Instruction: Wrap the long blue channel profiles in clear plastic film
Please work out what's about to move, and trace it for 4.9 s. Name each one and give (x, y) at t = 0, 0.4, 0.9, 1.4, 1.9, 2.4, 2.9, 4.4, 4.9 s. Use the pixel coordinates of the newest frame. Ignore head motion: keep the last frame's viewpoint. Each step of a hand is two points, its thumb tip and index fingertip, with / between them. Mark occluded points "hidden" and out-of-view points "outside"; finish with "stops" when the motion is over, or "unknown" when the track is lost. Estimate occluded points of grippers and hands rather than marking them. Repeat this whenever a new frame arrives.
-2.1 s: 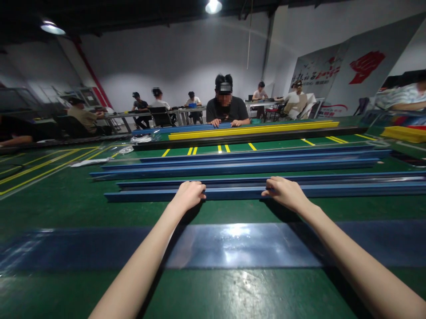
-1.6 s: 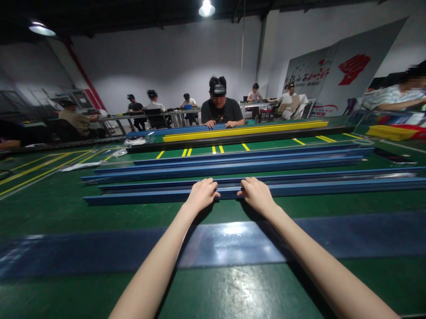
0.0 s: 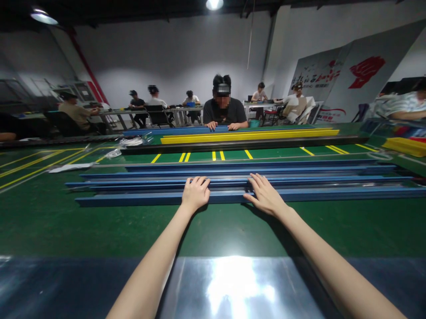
long blue channel profile: (254, 166) (254, 166) (254, 166) (244, 170) (240, 161) (229, 159) (230, 195) (248, 211) (234, 213)
left hand: (207, 188)/(211, 181) (206, 188)/(211, 181) (214, 172)/(216, 171) (220, 170)/(217, 173) (218, 158)/(217, 156) (205, 159)/(205, 156) (202, 197)/(203, 197) (231, 217)/(234, 214) (214, 219)/(219, 216)
right hand: (244, 195)/(247, 179) (242, 194)/(247, 178) (246, 176)/(247, 173) (239, 172)/(245, 173) (239, 159)/(247, 157) (234, 159)/(246, 157) (236, 196)/(251, 194) (255, 217)/(261, 215) (266, 218)/(276, 219)

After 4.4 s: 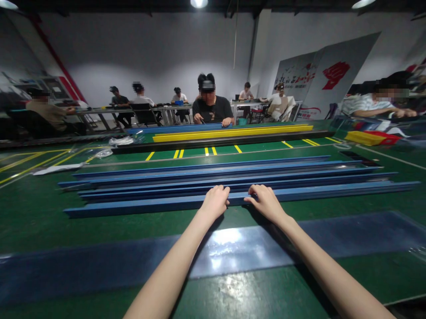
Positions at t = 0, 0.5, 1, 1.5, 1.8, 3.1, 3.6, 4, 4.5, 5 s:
long blue channel profile: (240, 196) (227, 198) (206, 199) (188, 202) (183, 201) (157, 202) (155, 201) (150, 200) (145, 201) (146, 200)
left hand: (225, 200)/(228, 198) (211, 203)/(215, 200) (213, 201)/(216, 201) (183, 204)/(185, 205) (175, 205)/(177, 205) (192, 198)/(195, 198) (211, 199)/(213, 194) (222, 199)/(221, 198) (213, 199)/(213, 198) (213, 198)/(213, 198)
right hand: (245, 198)/(250, 196) (254, 198)/(262, 199) (225, 200)/(232, 199) (227, 201)/(230, 196) (241, 201)/(248, 198) (255, 194)/(255, 193) (252, 191)/(253, 195) (236, 195)/(236, 198) (228, 196)/(229, 198) (248, 195)/(251, 193)

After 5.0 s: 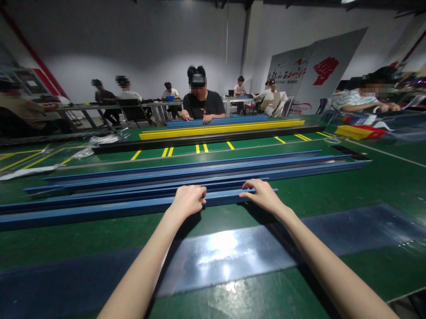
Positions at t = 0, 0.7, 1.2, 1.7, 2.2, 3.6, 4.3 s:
long blue channel profile: (126, 206) (133, 205) (146, 203) (137, 203) stops
left hand: (202, 199)/(203, 199) (235, 195)/(225, 196) (235, 196)/(224, 196) (234, 195)/(224, 196) (233, 196)/(225, 196) (221, 240)/(221, 232) (221, 240)/(214, 228)
right hand: (239, 194)/(243, 191) (241, 194)/(245, 197) (241, 194)/(246, 197) (242, 195)/(246, 196) (243, 197)/(246, 195) (247, 201)/(244, 193) (247, 201)/(244, 192)

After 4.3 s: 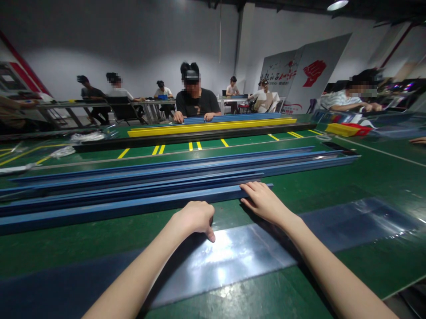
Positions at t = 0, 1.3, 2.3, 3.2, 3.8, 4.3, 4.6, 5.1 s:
clear plastic film sheet: (198, 262) (166, 199) (164, 200) (160, 198) (159, 195) stops
left hand: (216, 241)/(208, 228) (209, 183)/(210, 182) (224, 195)/(222, 188) (222, 194)/(220, 184) (220, 193)/(219, 184) (225, 196)/(224, 186) (223, 193)/(221, 186) (220, 188)/(212, 188)
right hand: (242, 199)/(239, 189) (230, 205)/(224, 187) (243, 191)/(239, 177) (243, 191)/(239, 180) (254, 184)/(252, 176) (242, 193)/(240, 181) (249, 188)/(248, 179) (246, 189)/(247, 179)

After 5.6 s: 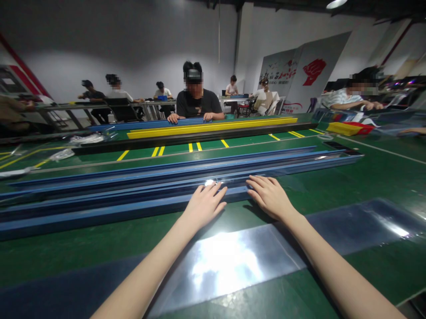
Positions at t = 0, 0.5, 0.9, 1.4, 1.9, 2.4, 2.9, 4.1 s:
left hand: (225, 203)/(227, 190) (225, 195)/(218, 184) (229, 207)/(229, 189) (225, 195)/(217, 193) (228, 202)/(226, 188) (225, 198)/(218, 195) (228, 200)/(225, 188) (230, 205)/(228, 190)
right hand: (249, 191)/(246, 183) (252, 188)/(252, 181) (247, 193)/(243, 183) (258, 184)/(256, 179) (243, 196)/(240, 185) (257, 184)/(257, 179) (246, 193)/(245, 183) (245, 195)/(242, 184)

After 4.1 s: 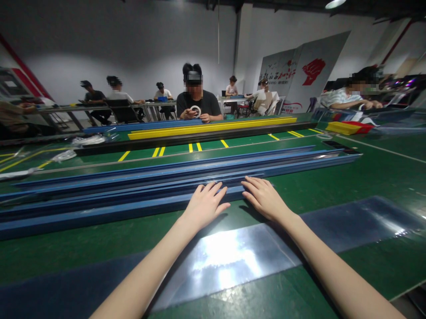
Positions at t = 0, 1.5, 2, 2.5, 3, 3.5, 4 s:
long blue channel profile: (122, 207) (132, 205) (133, 208) (137, 206) stops
clear plastic film sheet: (160, 198) (166, 197) (166, 200) stops
left hand: (229, 204)/(228, 189) (242, 194)/(243, 185) (242, 198)/(241, 188) (242, 198)/(241, 189) (242, 197)/(241, 190) (242, 197)/(240, 192) (243, 194)/(240, 193)
right hand: (243, 194)/(241, 183) (271, 175)/(271, 188) (268, 175)/(272, 190) (269, 176)/(272, 191) (269, 175)/(269, 182) (266, 179)/(266, 183) (265, 180)/(266, 184)

